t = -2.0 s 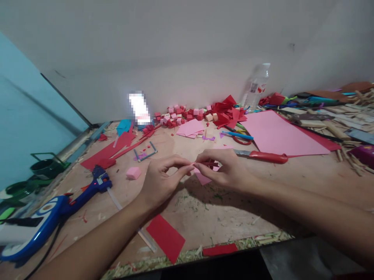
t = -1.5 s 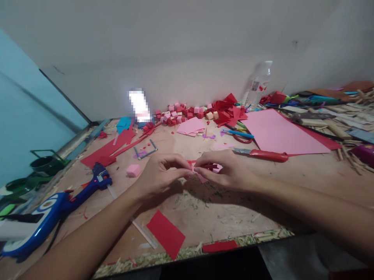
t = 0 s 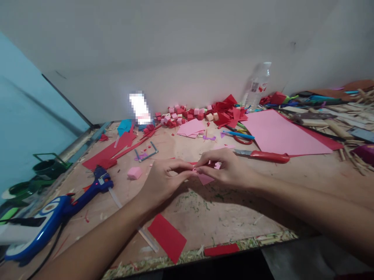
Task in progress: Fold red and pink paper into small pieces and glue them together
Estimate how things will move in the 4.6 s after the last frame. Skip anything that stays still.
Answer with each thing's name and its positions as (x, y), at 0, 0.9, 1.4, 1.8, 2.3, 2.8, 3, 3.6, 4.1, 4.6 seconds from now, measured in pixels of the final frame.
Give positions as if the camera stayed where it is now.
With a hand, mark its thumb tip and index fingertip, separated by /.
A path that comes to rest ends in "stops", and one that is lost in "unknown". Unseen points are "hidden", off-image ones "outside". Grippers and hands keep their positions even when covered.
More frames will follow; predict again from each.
accordion-folded pink paper strip: (195, 169) (194, 168) (195, 167) (194, 166) (193, 165) (193, 161) (190, 161) (193, 163) stops
left hand: (195, 172)/(197, 175) (192, 170)/(194, 174) (190, 172)/(198, 170) (189, 170)/(197, 171) (191, 166)/(195, 167) (191, 165)/(195, 160) (190, 163)/(192, 160) (191, 165)/(195, 161) (192, 164)/(193, 154) (190, 164)/(193, 163)
right hand: (197, 169)/(195, 174) (194, 171)/(194, 174) (192, 174)/(196, 172) (193, 172)/(195, 172) (192, 167)/(193, 171) (194, 166)/(190, 168) (193, 167)/(187, 167) (195, 164)/(194, 168) (194, 164)/(193, 169) (193, 165)/(193, 171)

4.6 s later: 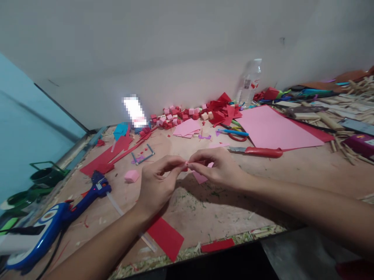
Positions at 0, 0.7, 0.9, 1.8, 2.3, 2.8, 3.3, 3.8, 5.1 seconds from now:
left hand: (184, 165)/(187, 164) (188, 164)/(188, 163) (188, 165)/(185, 151) (192, 174)/(193, 172) (189, 172)/(189, 173) (190, 173)/(188, 176) (186, 168)/(191, 168) (185, 166)/(187, 164) (191, 172)/(188, 173)
right hand: (187, 165)/(188, 171) (189, 164)/(188, 167) (190, 163)/(189, 167) (190, 169)/(191, 171) (190, 170)/(187, 172) (190, 174)/(190, 178) (189, 171)/(186, 173) (186, 169)/(183, 172) (192, 169)/(189, 174)

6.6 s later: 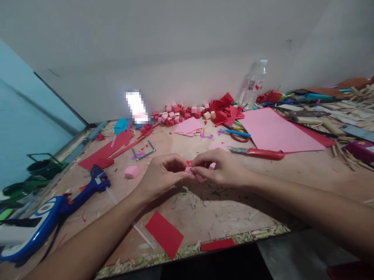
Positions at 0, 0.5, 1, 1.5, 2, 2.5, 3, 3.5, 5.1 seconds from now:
accordion-folded pink paper strip: (189, 169) (190, 171) (192, 169) (191, 167) (191, 167) (187, 163) (193, 153) (195, 147) (190, 164)
small pink and red paper box: (132, 171) (132, 171) (132, 171) (132, 171) (132, 171) (132, 171) hidden hidden (180, 183)
left hand: (194, 175)/(188, 173) (192, 175)/(192, 176) (195, 175)/(191, 173) (194, 172)/(191, 169) (196, 173)/(189, 170) (193, 166)/(185, 165) (175, 153)/(171, 151) unknown
right hand: (191, 170)/(190, 176) (192, 172)/(191, 177) (190, 174)/(194, 176) (189, 170)/(193, 168) (188, 169)/(194, 171) (188, 165)/(189, 164) (191, 154)/(190, 153) (195, 147)/(194, 150) (191, 165)/(191, 167)

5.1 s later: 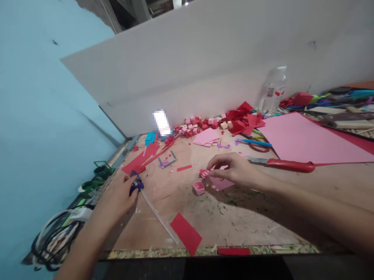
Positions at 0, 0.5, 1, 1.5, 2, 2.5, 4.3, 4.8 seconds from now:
accordion-folded pink paper strip: (206, 173) (204, 179) (202, 179) (134, 165) hidden hidden hidden hidden
blue hot glue gun: (136, 185) (133, 186) (133, 182) (127, 181) (128, 181) (109, 185) (107, 186) (105, 187)
left hand: (136, 186)/(140, 181) (126, 193)/(130, 193) (124, 193)/(130, 183) (122, 192)/(122, 181) (123, 193)/(124, 180) (112, 195)/(106, 183) stops
right hand: (208, 174)/(207, 175) (207, 178)/(205, 180) (204, 179)/(203, 180) (127, 168)/(130, 166) (120, 160)/(120, 161) (133, 169)/(137, 169) (129, 166)/(132, 161) (128, 173)/(131, 174)

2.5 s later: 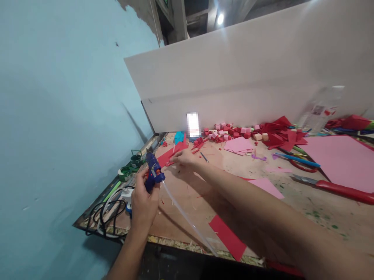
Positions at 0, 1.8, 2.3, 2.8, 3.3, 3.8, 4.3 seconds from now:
accordion-folded pink paper strip: hidden hidden hidden (232, 158) (243, 168) (239, 172) (239, 172)
blue hot glue gun: (154, 171) (152, 172) (151, 173) (164, 172) (214, 167) (218, 175) (216, 174)
left hand: (157, 181)/(151, 168) (158, 182)/(150, 169) (158, 182)/(150, 169) (172, 176)/(171, 173) (217, 178)/(212, 181) (219, 183)/(214, 187) (218, 183)/(210, 192)
right hand: (169, 161)/(172, 162) (164, 158)/(165, 154) (165, 164)/(167, 165) (231, 157)/(231, 158) (242, 167)/(242, 171) (239, 171)/(239, 175) (239, 171)/(241, 177)

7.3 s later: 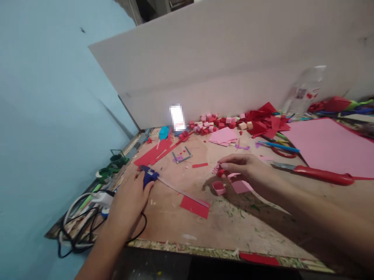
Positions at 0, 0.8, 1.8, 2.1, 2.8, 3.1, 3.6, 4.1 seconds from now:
accordion-folded pink paper strip: (216, 169) (223, 178) (222, 195) (221, 196) hidden hidden hidden hidden
small pink and red paper box: (219, 188) (223, 192) (224, 203) (224, 204) (224, 202) (224, 201) (229, 202) (229, 201)
left hand: (154, 179)/(151, 175) (226, 197)/(222, 194) (233, 214)/(223, 200) (226, 213)/(219, 201) (225, 207)/(222, 200) (225, 207)/(218, 201) (222, 207)/(220, 207) (221, 207)/(227, 212)
right hand: (220, 166)/(220, 167) (228, 174)/(227, 178) (229, 201)/(226, 208) (229, 203)/(231, 213) (226, 209)/(235, 219) (228, 205)/(233, 213) (231, 195)/(225, 205) (237, 199)/(229, 206)

